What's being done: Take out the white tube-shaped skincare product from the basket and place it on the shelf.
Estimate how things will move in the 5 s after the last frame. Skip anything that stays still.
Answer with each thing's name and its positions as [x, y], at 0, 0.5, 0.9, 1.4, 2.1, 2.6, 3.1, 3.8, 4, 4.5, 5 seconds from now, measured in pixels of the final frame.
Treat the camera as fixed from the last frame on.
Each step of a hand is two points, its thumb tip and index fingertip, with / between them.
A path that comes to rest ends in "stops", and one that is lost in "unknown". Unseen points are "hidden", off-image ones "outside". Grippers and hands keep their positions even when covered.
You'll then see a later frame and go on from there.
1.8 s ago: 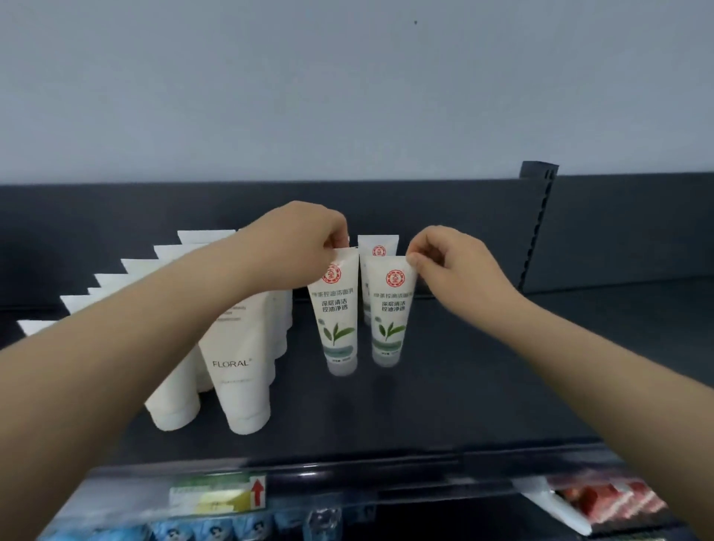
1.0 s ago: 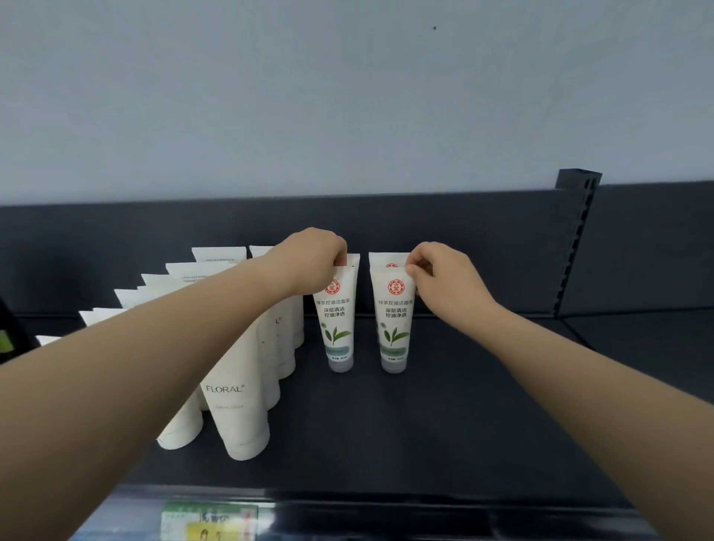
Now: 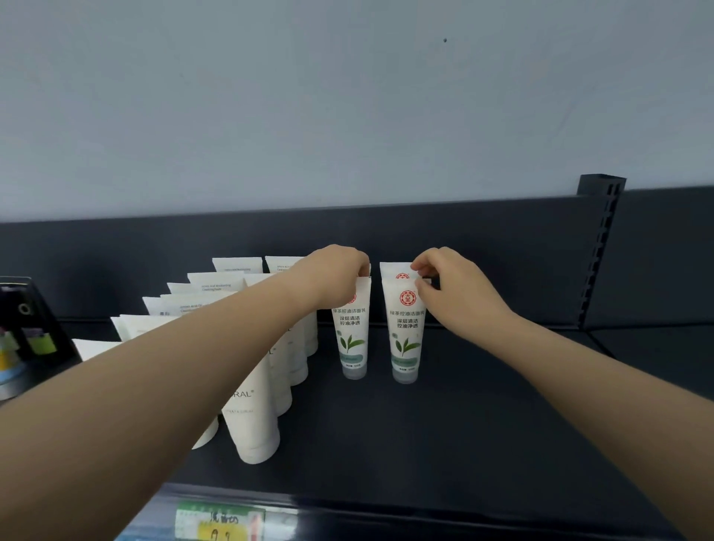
left hand: [345, 282]/[362, 274] [348, 291]/[346, 260] [204, 306]/[200, 262] outside outside outside outside outside outside outside outside
right hand: [416, 276]/[410, 259] [389, 282]/[379, 260] [230, 308]/[235, 259] outside outside outside outside outside outside outside outside

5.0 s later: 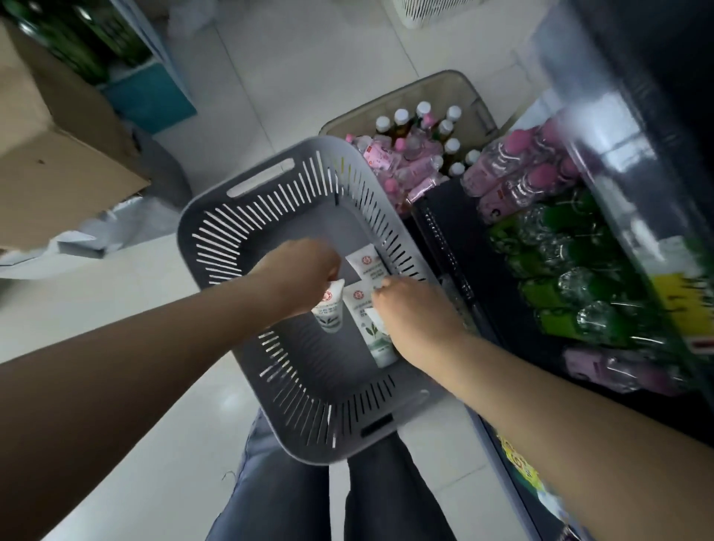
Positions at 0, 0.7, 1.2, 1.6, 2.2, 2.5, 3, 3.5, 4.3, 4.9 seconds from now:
white green-tea cleanser tube: [329, 306] [349, 372] hidden hidden hidden hidden hidden hidden hidden hidden
white green-tea cleanser tube: [377, 320] [446, 428] hidden hidden hidden hidden hidden hidden hidden hidden
left hand: [323, 274]/[332, 279] [363, 340]/[375, 330] unknown
right hand: [386, 296]/[380, 291] [527, 433]/[495, 421] unknown

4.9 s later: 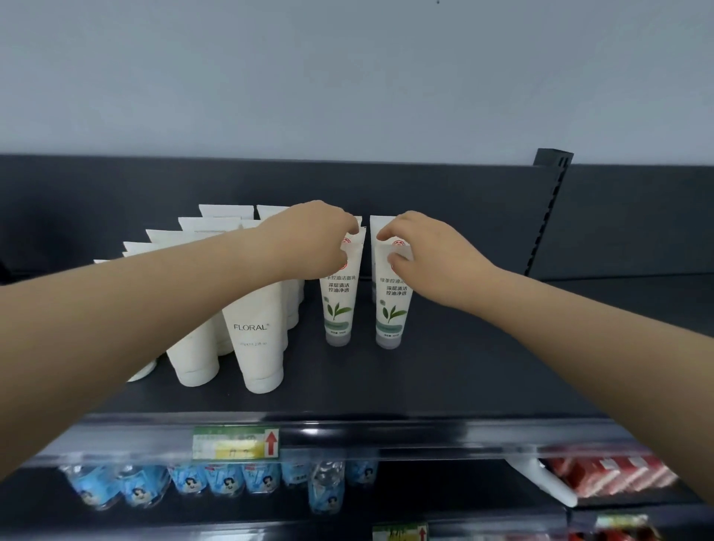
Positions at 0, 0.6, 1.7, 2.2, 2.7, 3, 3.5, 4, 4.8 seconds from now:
left hand: [340, 248]/[355, 224] [303, 370]/[326, 291] outside outside outside outside outside outside outside
right hand: [393, 249]/[376, 231] [374, 365]/[347, 300] outside outside outside outside outside outside outside

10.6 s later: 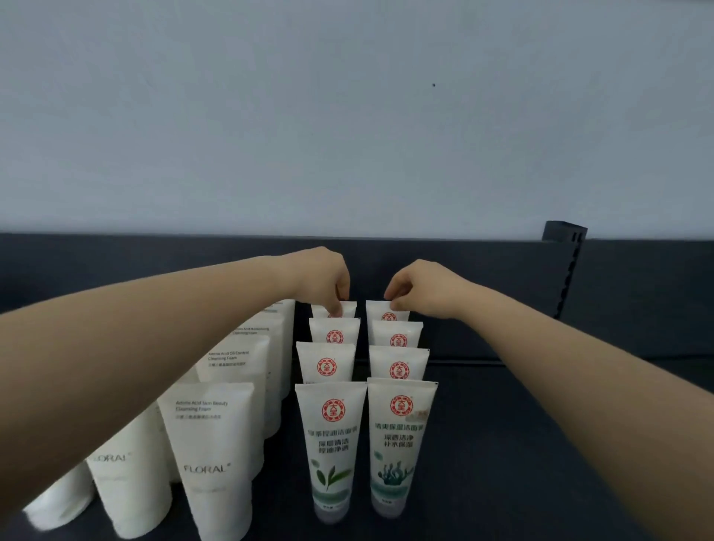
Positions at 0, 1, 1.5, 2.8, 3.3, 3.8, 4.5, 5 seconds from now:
white green-tea cleanser tube: [335, 334] [335, 334] [336, 331] [348, 325] stops
white green-tea cleanser tube: [327, 367] [327, 367] [327, 367] [331, 361] [337, 359] [338, 358] [341, 368] [341, 368]
left hand: [344, 311]/[343, 302] [356, 321]/[351, 315] [335, 334]/[336, 330] [339, 370]/[334, 355] [343, 368]/[331, 352] [344, 366]/[331, 350] [355, 347]/[349, 337] [344, 417]/[341, 397]
right hand: [390, 304]/[383, 298] [390, 314]/[386, 316] [393, 333]/[390, 333] [389, 368]/[389, 364] [391, 364]/[388, 356] [392, 362]/[387, 347] [399, 340]/[395, 345] [392, 402]/[385, 403]

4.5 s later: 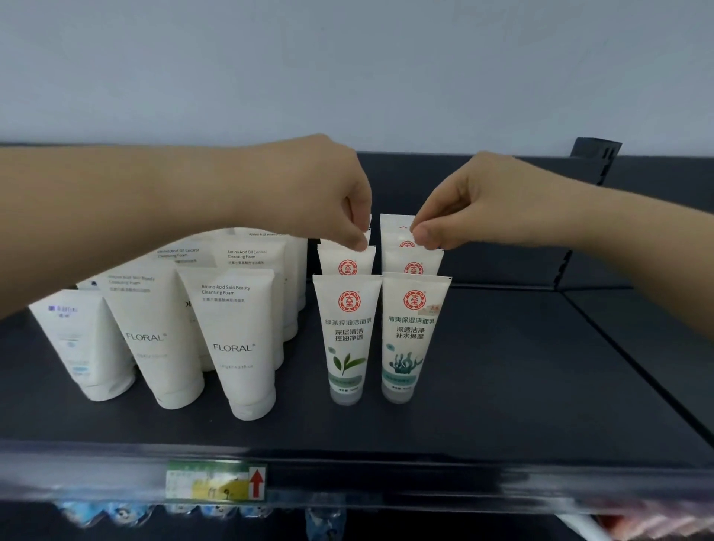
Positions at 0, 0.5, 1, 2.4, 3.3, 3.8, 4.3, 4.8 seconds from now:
left hand: [370, 241]/[365, 235] [359, 310]/[355, 295] [359, 301]/[359, 287] [336, 250]/[342, 241] [152, 221]/[160, 220] [164, 249]/[170, 246] [158, 247]/[162, 247] [157, 250]/[165, 249]
right hand: [415, 234]/[411, 240] [405, 296]/[398, 298] [410, 292]/[405, 296] [392, 250]/[385, 252] [260, 210]/[256, 209] [257, 243]/[255, 244] [261, 245]/[258, 248] [267, 247]/[264, 250]

